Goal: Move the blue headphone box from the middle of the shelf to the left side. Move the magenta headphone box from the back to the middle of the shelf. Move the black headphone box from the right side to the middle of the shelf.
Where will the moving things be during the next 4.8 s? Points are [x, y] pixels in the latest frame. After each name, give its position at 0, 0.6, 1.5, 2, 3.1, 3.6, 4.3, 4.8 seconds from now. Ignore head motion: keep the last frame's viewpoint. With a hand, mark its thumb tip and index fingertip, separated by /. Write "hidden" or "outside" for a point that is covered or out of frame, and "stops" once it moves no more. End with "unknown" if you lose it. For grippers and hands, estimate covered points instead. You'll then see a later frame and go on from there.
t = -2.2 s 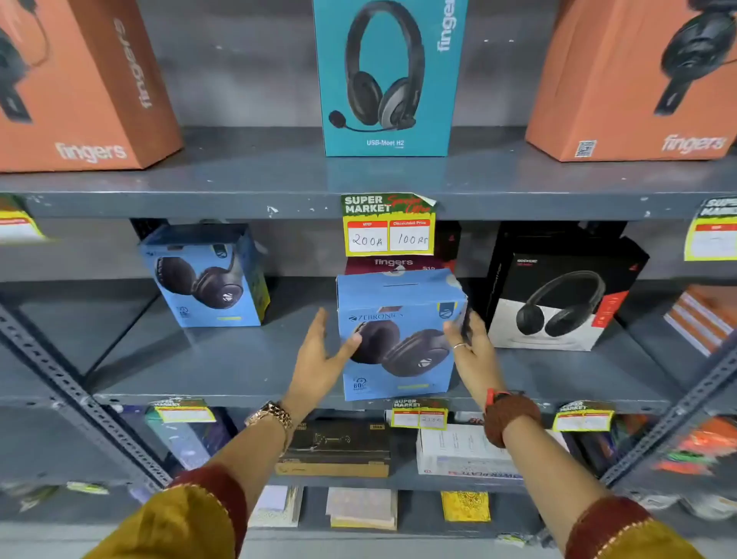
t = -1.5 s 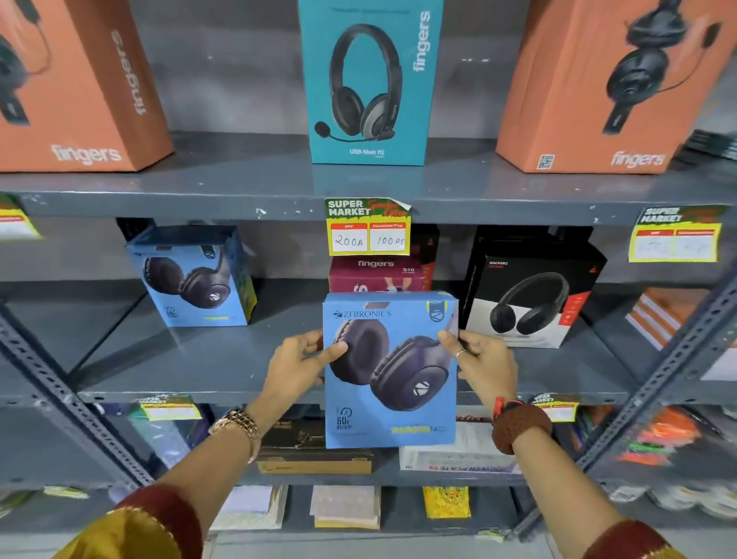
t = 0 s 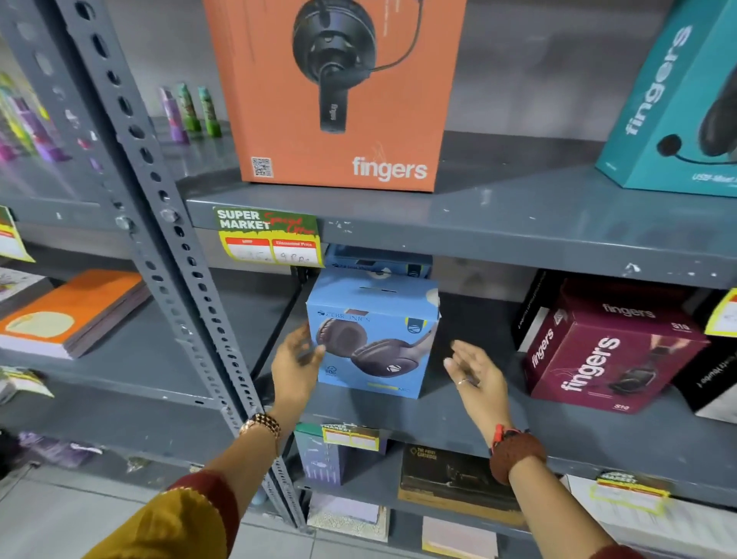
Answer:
blue headphone box: [372, 334] [341, 331] stops
magenta headphone box: [610, 352] [610, 352] [656, 435] [523, 365] [476, 358] stops
black and white headphone box: [714, 380] [714, 380] [714, 380] [714, 380] [714, 380] [716, 369] outside outside
left hand: [323, 349]/[310, 331] [500, 388]/[505, 368] [578, 401]/[584, 379] [482, 395]/[482, 367] [650, 435]/[617, 396] outside outside outside
right hand: [447, 364]/[450, 345] [677, 423]/[680, 405] outside [584, 398]/[588, 362] outside outside outside outside

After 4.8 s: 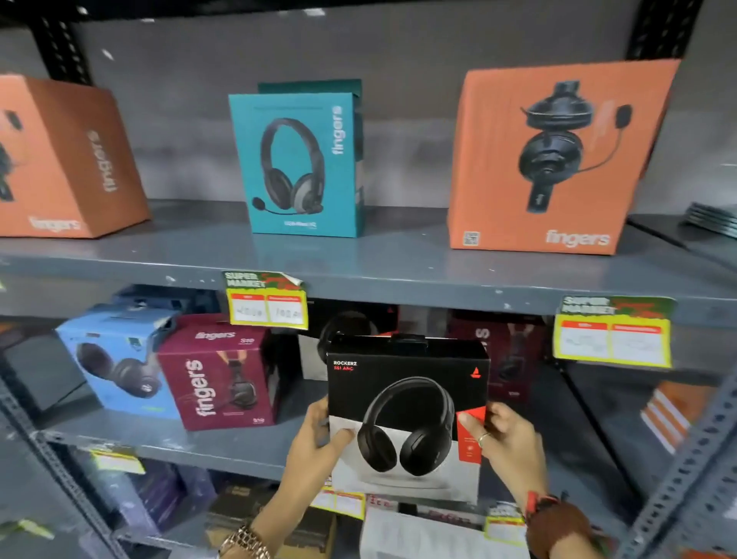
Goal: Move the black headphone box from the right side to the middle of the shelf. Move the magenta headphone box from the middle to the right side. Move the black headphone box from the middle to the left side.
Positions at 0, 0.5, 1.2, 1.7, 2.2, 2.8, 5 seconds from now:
magenta headphone box: [219, 375] [219, 375] [227, 372] [217, 390] [336, 455] [505, 410] [549, 412]
black and white headphone box: [407, 418] [348, 381] [351, 371] [351, 371] [351, 371] [351, 371] hidden
left hand: [351, 431]/[342, 398] [302, 395]/[295, 362] [159, 387]/[158, 374] [110, 382]/[144, 365] [225, 453]/[274, 448] [484, 389]/[486, 404] unknown
right hand: [460, 419]/[467, 421] [394, 389]/[408, 385] [250, 391]/[276, 371] [233, 390]/[254, 368] [408, 454]/[397, 434] [601, 420]/[586, 407] unknown

